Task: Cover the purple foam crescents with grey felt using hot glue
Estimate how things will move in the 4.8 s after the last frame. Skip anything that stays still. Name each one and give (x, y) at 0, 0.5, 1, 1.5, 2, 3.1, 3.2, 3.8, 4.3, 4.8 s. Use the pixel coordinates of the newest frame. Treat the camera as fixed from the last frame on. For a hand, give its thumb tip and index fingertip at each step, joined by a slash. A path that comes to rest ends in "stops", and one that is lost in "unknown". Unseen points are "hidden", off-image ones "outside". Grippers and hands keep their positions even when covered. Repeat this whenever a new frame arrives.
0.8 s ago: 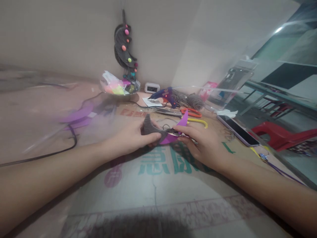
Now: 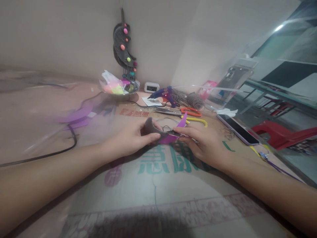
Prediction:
purple foam crescent partly wrapped in grey yarn: (165, 138) (165, 138) (165, 138) (165, 139) (164, 139) (164, 140) (164, 140) (164, 142) (164, 140) (168, 125)
left hand: (161, 135)/(161, 133) (161, 134)/(160, 134) (162, 135)/(161, 133) (162, 135)/(161, 134) (161, 135)/(161, 134) (161, 135)/(161, 134) (162, 135)/(162, 135) (162, 137)/(163, 137) (161, 130)/(157, 139) (157, 124)/(152, 131)

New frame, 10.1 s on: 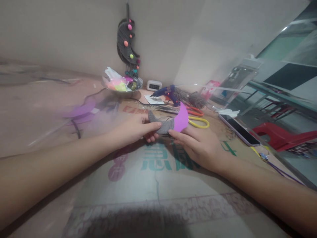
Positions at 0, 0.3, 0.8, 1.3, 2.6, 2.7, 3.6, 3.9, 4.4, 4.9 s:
purple foam crescent partly wrapped in grey yarn: (173, 125) (173, 125) (173, 124) (173, 124) (173, 131) (175, 136) (176, 148) (176, 153) (168, 126) (169, 119)
grey yarn strand: hidden hidden hidden hidden (171, 122) (171, 125) (172, 132) (171, 137) (171, 117) (171, 121)
left hand: (163, 125)/(158, 133) (163, 125)/(159, 133) (163, 124)/(158, 132) (163, 125)/(158, 132) (163, 123)/(158, 130) (165, 126)/(160, 132) (165, 124)/(156, 131) (165, 128)/(157, 135) (155, 112)/(151, 120) (154, 110)/(151, 114)
right hand: (180, 143)/(171, 133) (182, 142)/(171, 134) (181, 141)/(174, 132) (180, 143)/(172, 134) (201, 112)/(192, 114) (200, 113)/(191, 115) (192, 116)/(188, 127) (170, 112)/(163, 108) (195, 90)/(183, 104) (192, 112)/(188, 121)

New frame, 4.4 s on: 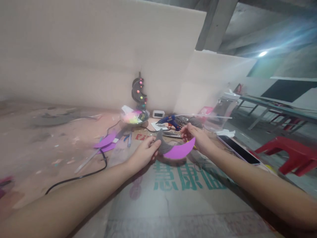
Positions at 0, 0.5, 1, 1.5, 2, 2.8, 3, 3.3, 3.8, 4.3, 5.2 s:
purple foam crescent partly wrapped in grey yarn: (172, 151) (172, 146) (171, 148) (167, 154) (170, 155) (165, 157) (165, 155) (164, 144) (159, 143) stops
grey yarn strand: (174, 141) (174, 145) (174, 149) (166, 162) (169, 164) (164, 171) (174, 143) (167, 161) (177, 167) stops
left hand: (161, 141)/(158, 147) (161, 140)/(158, 142) (164, 144)/(162, 137) (164, 144)/(162, 147) (166, 146)/(162, 153) (159, 143)/(157, 154) (158, 142)/(156, 154) (155, 134)/(154, 144) (150, 134)/(148, 143) (151, 135)/(153, 139) (150, 135)/(151, 140)
right hand: (188, 123)/(182, 132) (188, 140)/(187, 146) (181, 158)/(180, 158) (177, 148)/(171, 144) (172, 156)/(174, 161) (185, 137)/(184, 141) (192, 133)/(189, 136) (178, 165)/(172, 135) (200, 181)/(195, 186) (199, 136)/(194, 134) (171, 124)/(172, 123)

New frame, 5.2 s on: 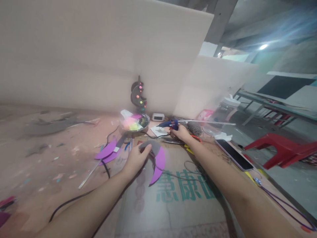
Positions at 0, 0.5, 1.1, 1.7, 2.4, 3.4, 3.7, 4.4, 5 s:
blue hot glue gun: (170, 124) (183, 134) (178, 158) (178, 159) (177, 160) (179, 156) (180, 155) (181, 153) (186, 139)
right hand: (170, 130)/(172, 127) (178, 142)/(175, 141) (172, 164)/(177, 166) (172, 166)/(178, 167) (172, 165)/(178, 166) (173, 160)/(176, 160) unknown

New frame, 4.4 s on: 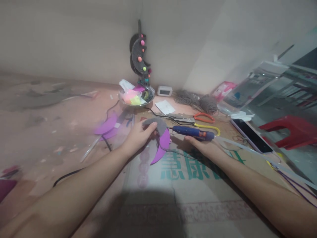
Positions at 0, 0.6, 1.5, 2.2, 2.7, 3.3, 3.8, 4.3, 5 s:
purple foam crescent partly wrapped in grey yarn: (164, 135) (166, 136) (166, 137) (167, 135) (166, 136) (168, 142) (168, 141) (170, 145) (171, 149)
blue hot glue gun: (193, 132) (203, 116) (177, 101) stops
grey yarn strand: (178, 153) (178, 153) (178, 153) (178, 153) (176, 149) (177, 137) (176, 141) stops
left hand: (156, 124)/(155, 133) (158, 124)/(155, 134) (159, 125)/(155, 136) (158, 124)/(157, 133) (156, 124)/(155, 133) (162, 130)/(157, 140) (162, 130)/(157, 141) (164, 133)/(159, 144) (166, 137)/(160, 146)
right hand: (184, 136)/(183, 132) (198, 120)/(194, 130) (176, 105)/(178, 104) (188, 123)/(192, 123) (180, 146)/(180, 150) (184, 135)/(183, 137) (180, 142)/(174, 127) (179, 140)/(179, 140) (179, 140)/(179, 141)

